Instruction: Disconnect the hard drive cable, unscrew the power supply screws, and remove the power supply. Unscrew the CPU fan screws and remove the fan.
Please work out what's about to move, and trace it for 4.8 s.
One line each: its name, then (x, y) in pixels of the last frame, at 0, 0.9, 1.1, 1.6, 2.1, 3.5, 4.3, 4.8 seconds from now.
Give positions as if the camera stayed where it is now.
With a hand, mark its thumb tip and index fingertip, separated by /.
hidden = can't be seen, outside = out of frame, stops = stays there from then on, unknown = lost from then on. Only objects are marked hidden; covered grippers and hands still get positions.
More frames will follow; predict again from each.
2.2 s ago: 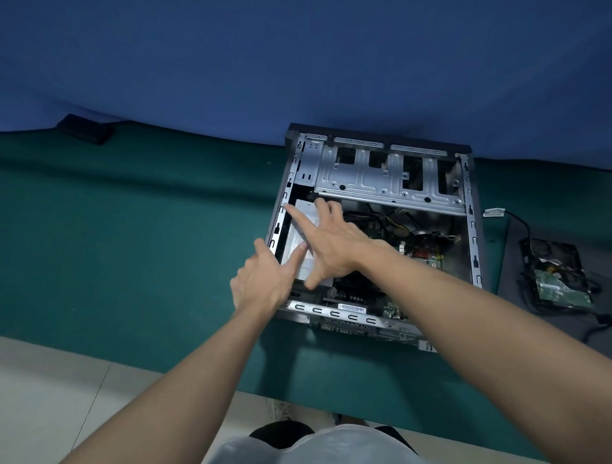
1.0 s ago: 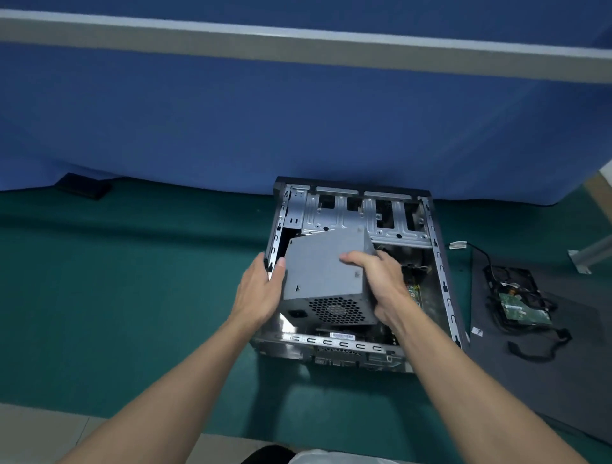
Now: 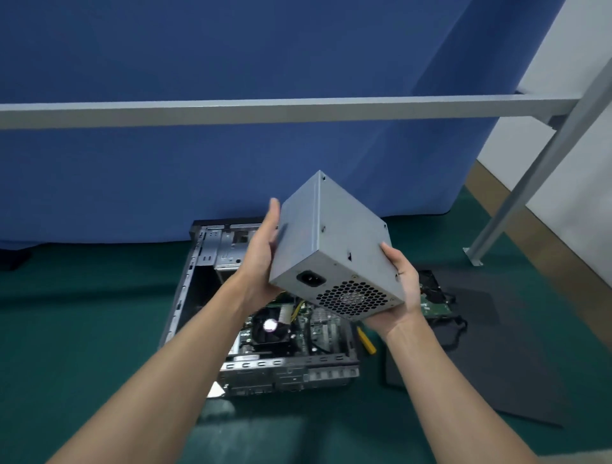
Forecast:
grey power supply unit: (335, 247) (455, 270) (479, 289) (500, 284) (498, 281) (489, 287) stops
yellow-handled screwdriver: (365, 340) (365, 340) (365, 340) (365, 340) (365, 340) (365, 340) (366, 327) (375, 318)
left hand: (281, 204)/(318, 235) (447, 307)/(450, 243) (456, 320)/(475, 262) (480, 305)/(505, 271) (443, 306)/(457, 279) (370, 299)/(358, 273) (334, 330)/(324, 334) (328, 333)/(322, 328)
right hand: (374, 245)/(351, 237) (480, 219)/(443, 260) (487, 240)/(474, 264) (518, 270)/(509, 264) (522, 287)/(522, 258) (403, 323)/(393, 323) (368, 335)/(372, 335) (378, 322)/(372, 322)

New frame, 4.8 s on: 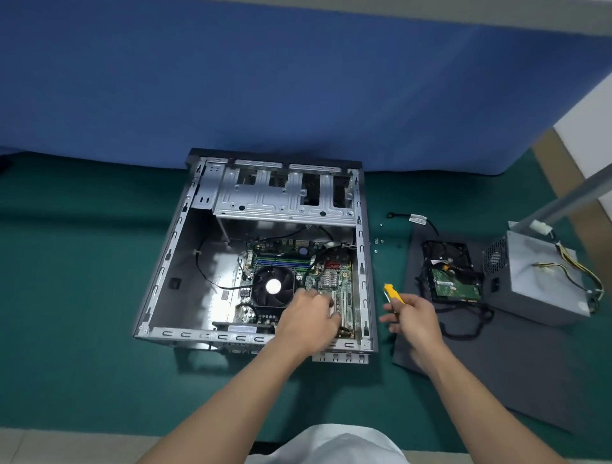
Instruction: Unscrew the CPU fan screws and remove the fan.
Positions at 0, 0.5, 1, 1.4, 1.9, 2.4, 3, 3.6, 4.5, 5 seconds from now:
yellow-handled screwdriver: (392, 295) (347, 245) (320, 252) (320, 253) (321, 252) hidden hidden hidden hidden hidden
left hand: (338, 309)/(330, 299) (298, 300)/(286, 253) (297, 309)/(287, 255) (296, 310)/(287, 258) (296, 311)/(287, 259) (296, 310)/(287, 261) (296, 310)/(287, 260) stops
right hand: (396, 301)/(389, 299) (349, 239)/(348, 243) (313, 240)/(319, 252) (315, 240)/(320, 250) (318, 239)/(323, 250) (289, 243)/(298, 240) (303, 249)/(307, 254) (298, 246)/(307, 251) (298, 251)/(306, 259) (311, 254)/(317, 260)

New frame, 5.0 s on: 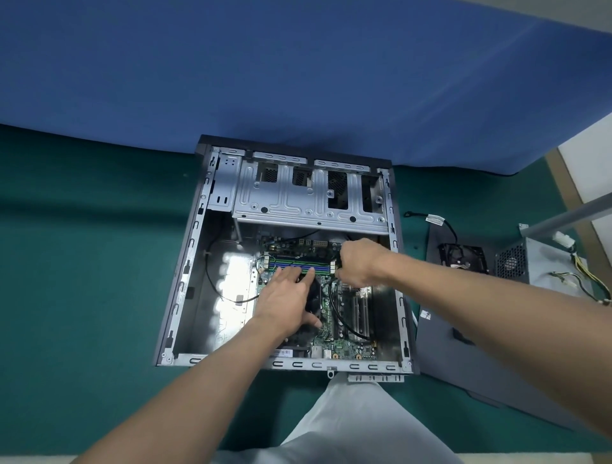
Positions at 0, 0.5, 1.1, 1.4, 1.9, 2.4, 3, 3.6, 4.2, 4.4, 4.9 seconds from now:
yellow-handled screwdriver: hidden (343, 273) (331, 269) (333, 269) (335, 268) (335, 270) hidden hidden hidden hidden hidden
right hand: (344, 266)/(353, 274) (341, 263)/(343, 273) (319, 256)/(333, 271) (334, 261)/(343, 273) (340, 254)/(340, 267) (327, 273)/(346, 270) (336, 270)/(351, 275) (335, 263)/(345, 273) (350, 263)/(360, 265) (346, 271)/(354, 272) (355, 264)/(358, 269)

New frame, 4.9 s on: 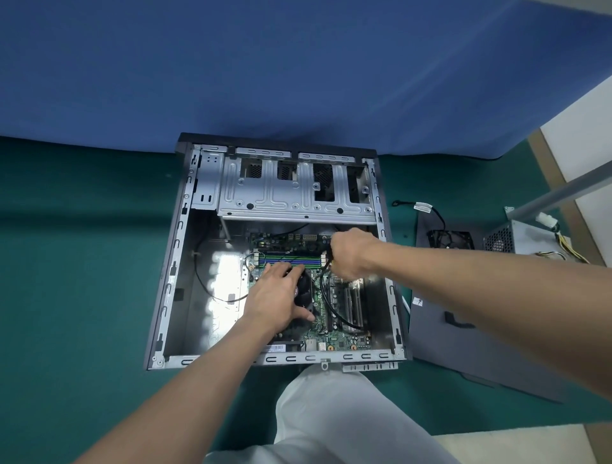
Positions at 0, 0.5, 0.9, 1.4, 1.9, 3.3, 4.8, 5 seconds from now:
right hand: (344, 256)/(347, 260) (333, 253)/(332, 263) (323, 260)/(325, 260) (331, 260)/(337, 265) (329, 256)/(332, 266) (333, 257)/(331, 263) (333, 261)/(331, 265) (322, 260)/(322, 261)

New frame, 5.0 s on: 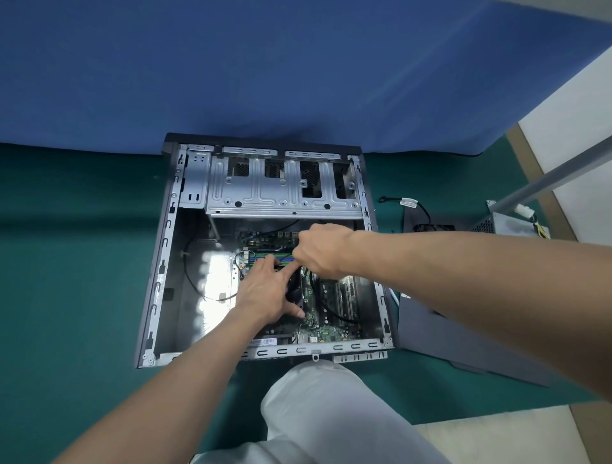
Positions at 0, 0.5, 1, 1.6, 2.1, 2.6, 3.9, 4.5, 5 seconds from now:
yellow-handled screwdriver: hidden hidden (333, 254) (343, 287) (340, 287) hidden (312, 292) (317, 291) (320, 289)
right hand: (311, 255)/(310, 256) (318, 254)/(325, 256) (316, 260)/(325, 259) (329, 283)/(338, 292) (326, 282)/(336, 290) (310, 275)/(328, 290) (312, 276)/(318, 286) (315, 284)/(309, 282) (322, 276)/(319, 290)

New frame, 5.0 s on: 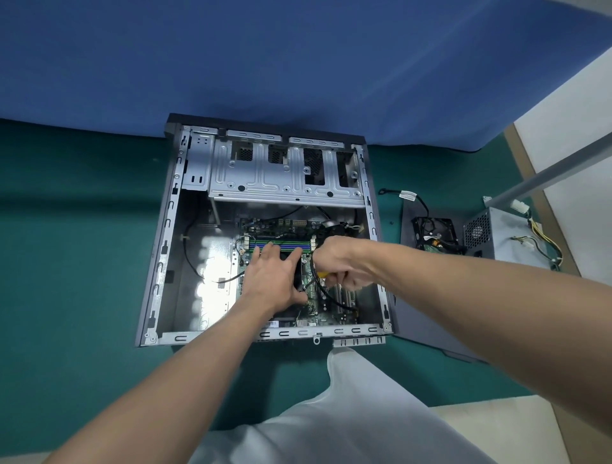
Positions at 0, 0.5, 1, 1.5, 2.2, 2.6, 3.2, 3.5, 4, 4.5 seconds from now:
right hand: (324, 261)/(321, 275) (309, 278)/(324, 284) (313, 268)/(308, 266) (324, 262)/(318, 276) (297, 267)/(308, 272) (325, 273)/(331, 279) (326, 268)/(324, 275) (314, 278)/(317, 281) (319, 262)/(320, 274) (299, 250)/(315, 268)

